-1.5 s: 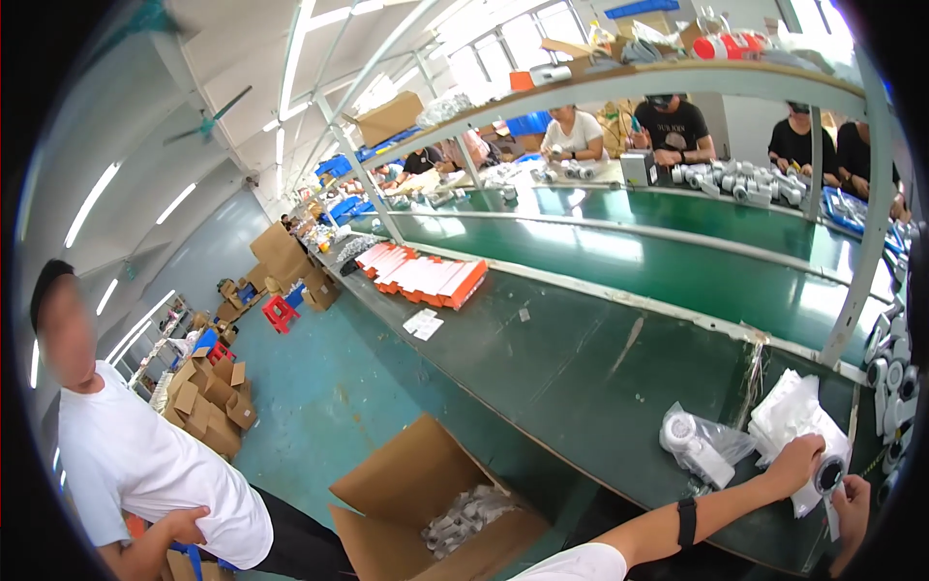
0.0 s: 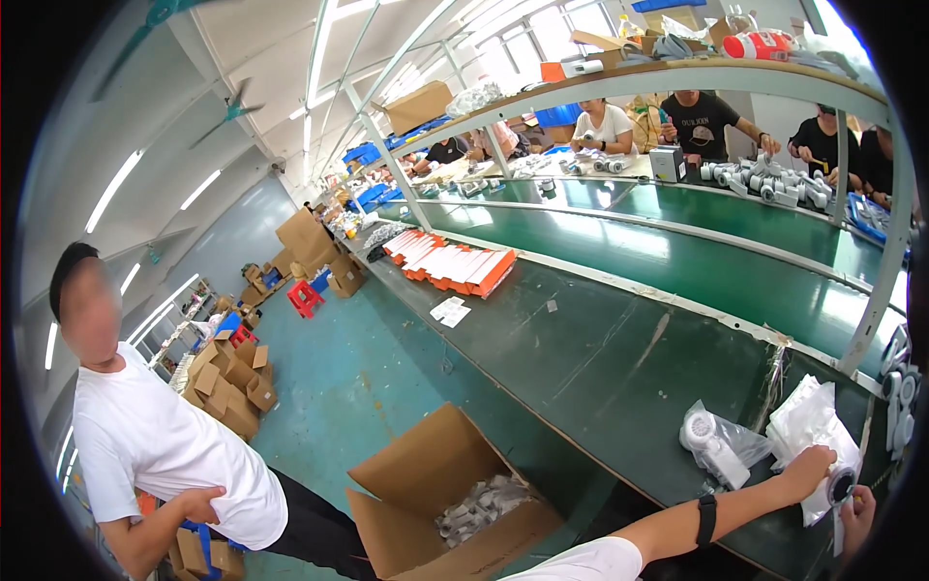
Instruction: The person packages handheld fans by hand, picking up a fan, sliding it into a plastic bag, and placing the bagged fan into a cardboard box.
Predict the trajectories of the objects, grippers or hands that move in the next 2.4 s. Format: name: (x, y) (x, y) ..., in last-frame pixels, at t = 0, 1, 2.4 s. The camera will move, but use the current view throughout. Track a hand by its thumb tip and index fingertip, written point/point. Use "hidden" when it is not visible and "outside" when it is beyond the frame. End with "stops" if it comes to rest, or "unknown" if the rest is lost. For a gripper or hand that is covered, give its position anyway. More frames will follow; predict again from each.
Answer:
right hand: (848, 506)/(857, 490) (846, 505)/(856, 485) (842, 483)/(835, 482)

